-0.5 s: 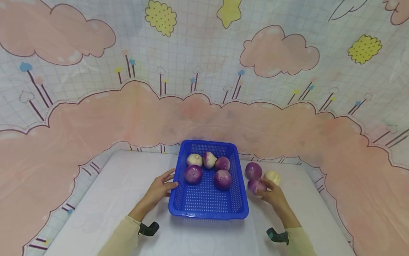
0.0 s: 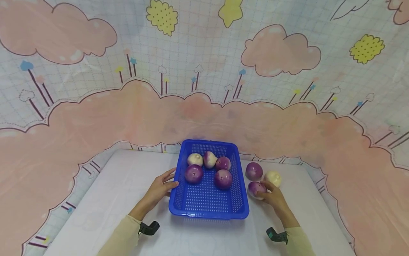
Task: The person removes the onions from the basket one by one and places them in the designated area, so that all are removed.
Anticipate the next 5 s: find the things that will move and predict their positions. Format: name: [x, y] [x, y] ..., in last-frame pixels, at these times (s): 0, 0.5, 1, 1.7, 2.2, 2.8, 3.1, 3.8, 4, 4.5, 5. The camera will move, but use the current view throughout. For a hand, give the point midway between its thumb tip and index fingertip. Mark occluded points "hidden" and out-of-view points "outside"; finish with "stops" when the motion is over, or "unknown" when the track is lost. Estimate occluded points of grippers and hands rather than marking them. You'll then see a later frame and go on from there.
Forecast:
right hand: [254, 188] [255, 186] [259, 184] [262, 175] [254, 170] [245, 167] [237, 167] [226, 165] [222, 166] [214, 172] [210, 176]

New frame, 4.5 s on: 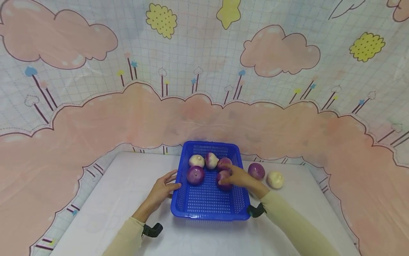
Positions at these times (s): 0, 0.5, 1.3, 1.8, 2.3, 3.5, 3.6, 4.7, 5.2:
purple onion: [225, 180] [223, 181] [219, 193] [217, 192] [216, 189] [227, 182] [230, 181] [257, 178] [268, 182]
right hand: [215, 173] [212, 177] [210, 189] [209, 190] [209, 186] [222, 179] [226, 178] [253, 175] [265, 177]

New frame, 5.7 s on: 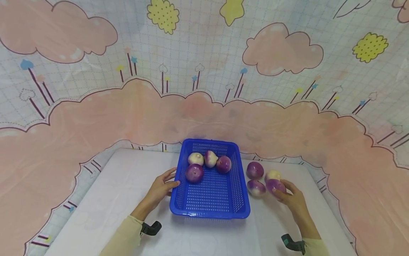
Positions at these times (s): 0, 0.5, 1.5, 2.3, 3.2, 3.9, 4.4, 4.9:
purple onion: [276, 188] [277, 194] [276, 193] [281, 200] stops
right hand: [272, 185] [273, 191] [274, 188] [287, 182] [278, 185] [271, 168] [254, 160] [237, 155]

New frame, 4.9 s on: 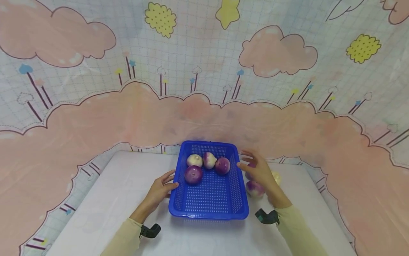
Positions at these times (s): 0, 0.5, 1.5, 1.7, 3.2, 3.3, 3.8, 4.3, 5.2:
large purple onion: [194, 175] [194, 175] [194, 175] [194, 175] [194, 175] [194, 175] [193, 169] [196, 166] [211, 168]
right hand: [235, 156] [219, 154] [198, 163] [196, 165] [189, 172] [189, 171] [190, 166] [193, 161] [209, 164]

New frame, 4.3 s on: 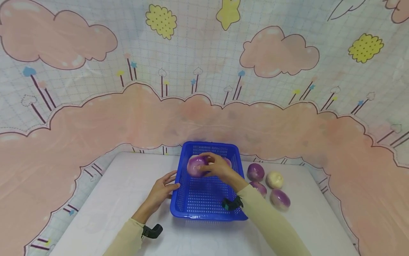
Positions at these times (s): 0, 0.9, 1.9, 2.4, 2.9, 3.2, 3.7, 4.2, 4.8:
large purple onion: [197, 166] [212, 169] [242, 176] [255, 182] [263, 190] [267, 197] [266, 205] [263, 207] [262, 208]
right hand: [194, 162] [211, 165] [241, 172] [254, 178] [262, 187] [266, 192] [267, 201] [262, 202] [262, 203]

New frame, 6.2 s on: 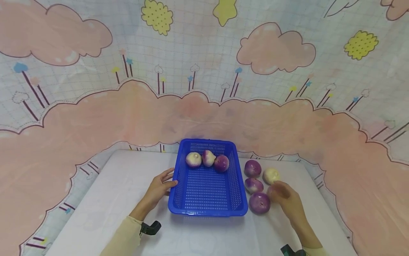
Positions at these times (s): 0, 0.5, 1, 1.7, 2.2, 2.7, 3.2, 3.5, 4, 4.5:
blue plastic basket: [208, 179] [208, 179] [205, 180] [202, 180] [197, 180] [194, 181] stops
left hand: [172, 174] [172, 174] [169, 174] [165, 175] [160, 175] stops
right hand: [268, 186] [257, 172] [247, 165] [242, 157] [238, 154] [230, 152] [217, 148] [211, 148] [201, 149] [196, 152]

